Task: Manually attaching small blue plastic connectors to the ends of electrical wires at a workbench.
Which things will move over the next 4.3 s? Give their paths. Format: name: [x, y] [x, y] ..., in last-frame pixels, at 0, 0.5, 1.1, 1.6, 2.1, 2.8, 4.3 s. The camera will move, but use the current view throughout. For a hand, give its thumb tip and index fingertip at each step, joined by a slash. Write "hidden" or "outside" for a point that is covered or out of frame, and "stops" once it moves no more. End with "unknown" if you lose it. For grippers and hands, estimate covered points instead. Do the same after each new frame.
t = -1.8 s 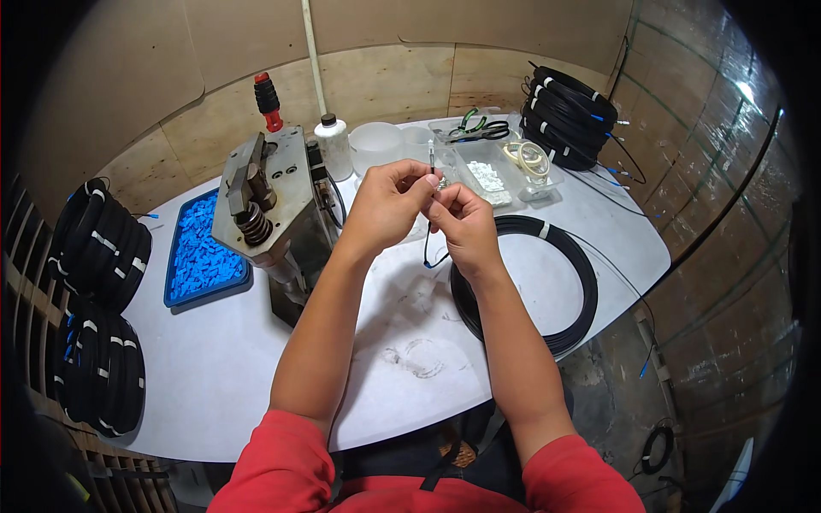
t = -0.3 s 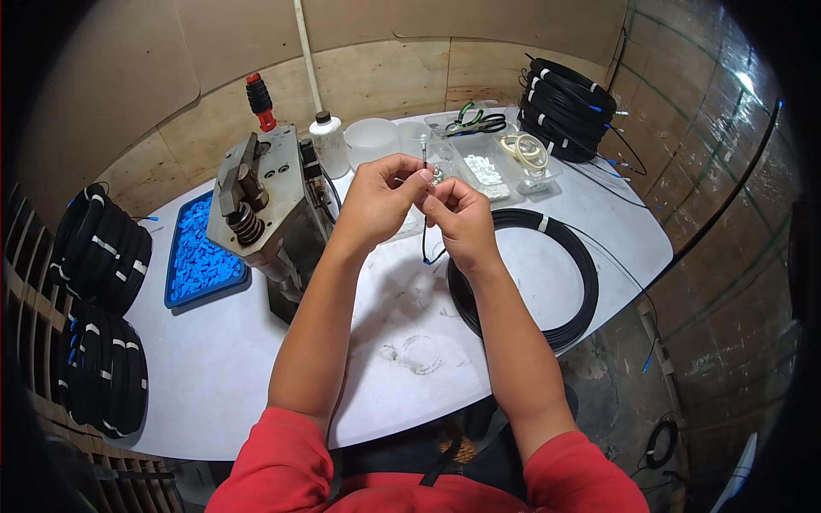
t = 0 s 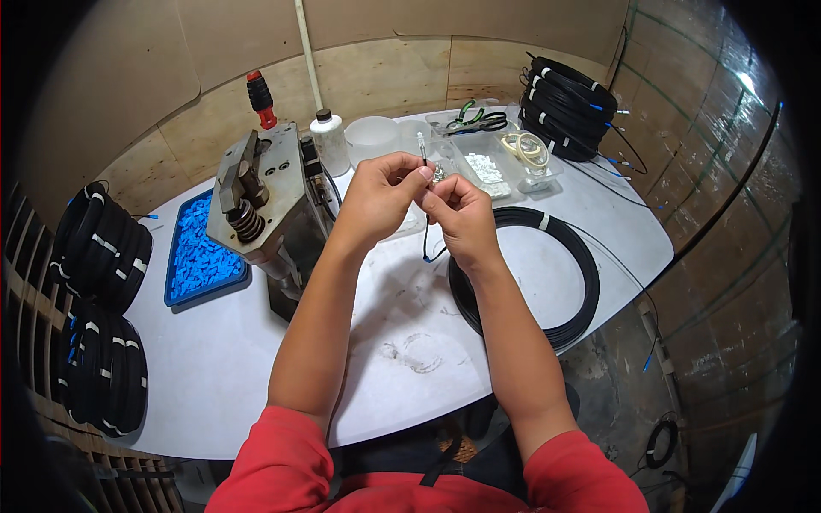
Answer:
thin black cable: [426, 187] [427, 186] [433, 187] [423, 185] [426, 184] [428, 183] [448, 200]
left hand: [427, 170]/[430, 173] [431, 172]/[431, 173] [433, 174]/[432, 173] [421, 165]/[430, 172] [424, 166]/[427, 172] [428, 166]/[433, 171] [221, 241]/[212, 238]
right hand: [419, 194]/[429, 199] [421, 194]/[430, 199] [422, 196]/[429, 197] [420, 193]/[422, 198] [421, 193]/[422, 198] [426, 191]/[425, 198] [443, 190]/[446, 201]

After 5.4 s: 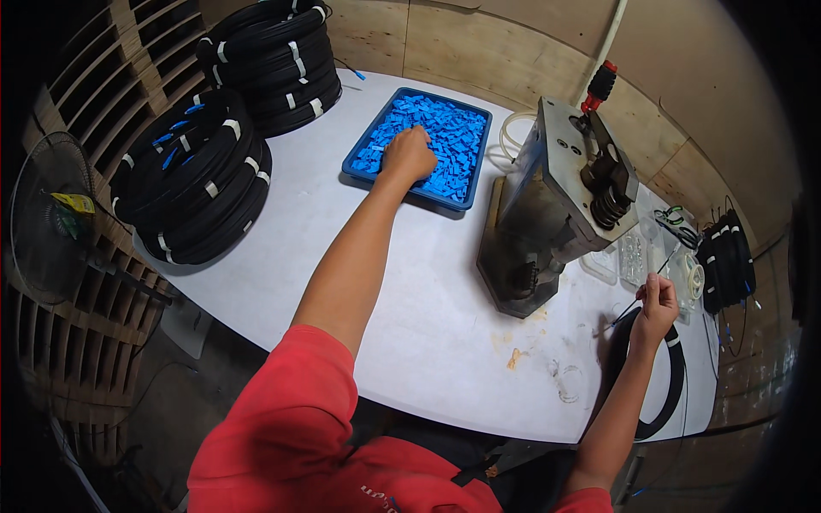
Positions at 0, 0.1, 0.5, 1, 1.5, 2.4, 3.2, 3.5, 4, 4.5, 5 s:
blue plastic connector housing: hidden hidden hidden hidden [434, 109] [701, 247] [669, 249] stops
left hand: [421, 152]/[422, 141] [422, 152]/[423, 141] [435, 148]/[431, 141] [438, 142]/[433, 139] [439, 111]/[438, 103] [703, 256]/[704, 230] [668, 253]/[670, 239] stops

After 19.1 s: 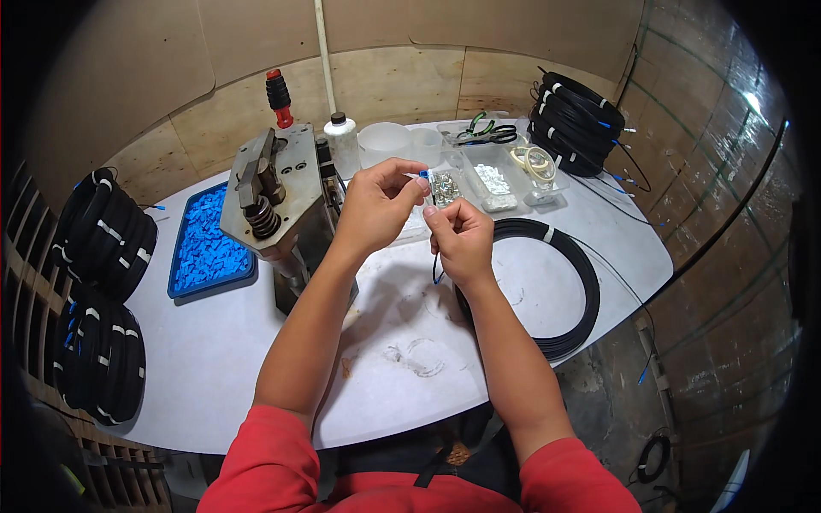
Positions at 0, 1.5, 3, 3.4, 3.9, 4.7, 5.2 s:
thin black cable: hidden [433, 208] [432, 211] [435, 211] [426, 207] [430, 208] [435, 224]
blue plastic connector housing: hidden [417, 167] [420, 173] [429, 184] [409, 162] [414, 166] [424, 183]
blue connector boot sleeve: hidden [433, 281] [438, 284] [437, 283] [436, 260] [434, 226] [432, 211]

